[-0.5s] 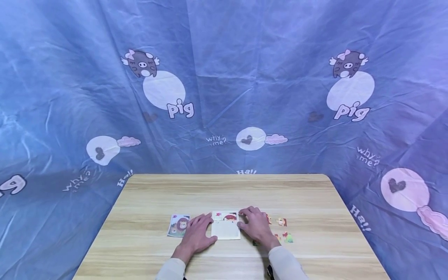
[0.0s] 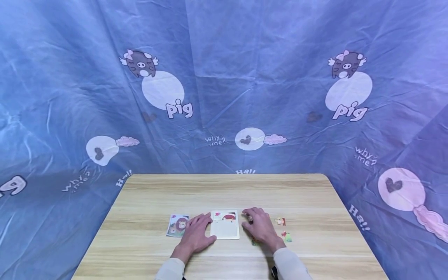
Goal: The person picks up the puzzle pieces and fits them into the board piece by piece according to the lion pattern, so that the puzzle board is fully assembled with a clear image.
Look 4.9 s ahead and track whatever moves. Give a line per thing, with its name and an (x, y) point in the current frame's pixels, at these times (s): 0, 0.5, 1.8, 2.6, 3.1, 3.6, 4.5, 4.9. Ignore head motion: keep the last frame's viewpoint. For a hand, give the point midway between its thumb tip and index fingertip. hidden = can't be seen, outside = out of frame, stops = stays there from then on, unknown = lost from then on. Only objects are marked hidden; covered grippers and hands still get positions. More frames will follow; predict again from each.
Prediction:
green and orange puzzle piece: hidden (253, 221) (253, 222) (252, 221) (244, 221) (235, 221) (222, 228) (221, 227)
right hand: (247, 221) (253, 221) (260, 227) (258, 223) (251, 222) (243, 222) (230, 228) (228, 228)

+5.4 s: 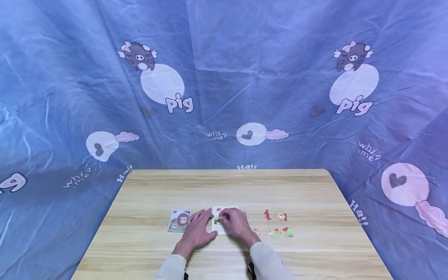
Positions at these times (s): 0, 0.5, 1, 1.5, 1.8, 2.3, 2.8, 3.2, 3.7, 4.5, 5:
right hand: (224, 221) (225, 221) (223, 222) (224, 222) (225, 223) (234, 218) (243, 217) (250, 216) (259, 215) (269, 215) (271, 217)

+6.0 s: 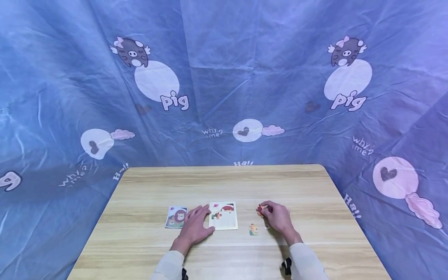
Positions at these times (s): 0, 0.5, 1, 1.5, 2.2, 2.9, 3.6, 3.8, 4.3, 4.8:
red lion mane puzzle piece: (260, 209) (253, 210) (242, 212) (231, 213) (225, 213) stops
right hand: (266, 210) (260, 210) (248, 212) (237, 214) (231, 214) (230, 213) (225, 216) (224, 216) (233, 213) (247, 212)

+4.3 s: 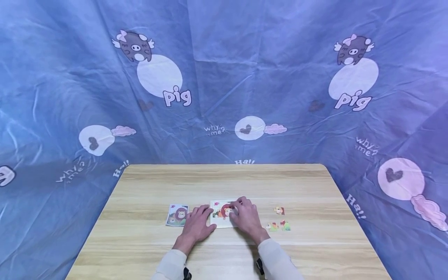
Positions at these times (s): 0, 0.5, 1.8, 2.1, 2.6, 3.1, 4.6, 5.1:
lion face puzzle piece: (279, 210) (279, 210) (279, 210) (279, 210) (280, 211) (281, 212) (266, 208) (248, 206)
right hand: (234, 212) (249, 211) (277, 212) (282, 212) (286, 212) (288, 215) (275, 209) (255, 207)

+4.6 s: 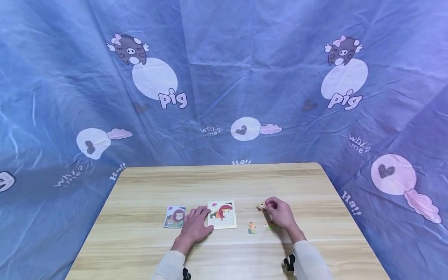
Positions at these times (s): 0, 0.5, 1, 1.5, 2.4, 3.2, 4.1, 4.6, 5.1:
lion face puzzle piece: (262, 207) (244, 205) (232, 207) (229, 210) stops
right hand: (271, 208) (252, 206) (240, 210) (237, 213) (233, 215) (232, 218) (248, 223) (253, 229) (257, 232)

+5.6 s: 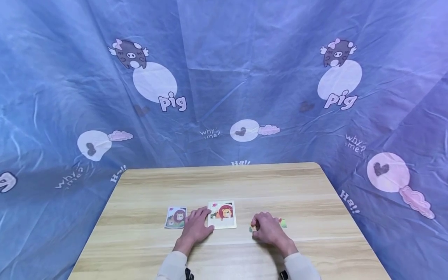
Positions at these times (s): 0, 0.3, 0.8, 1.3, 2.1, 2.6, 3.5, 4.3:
orange lion cub corner puzzle piece: (253, 226) (253, 227) (254, 226) (253, 226) (240, 219) (230, 222) (217, 220) (215, 221)
right hand: (258, 234) (255, 230) (257, 231) (256, 228) (244, 219) (235, 221) (221, 219) (218, 221)

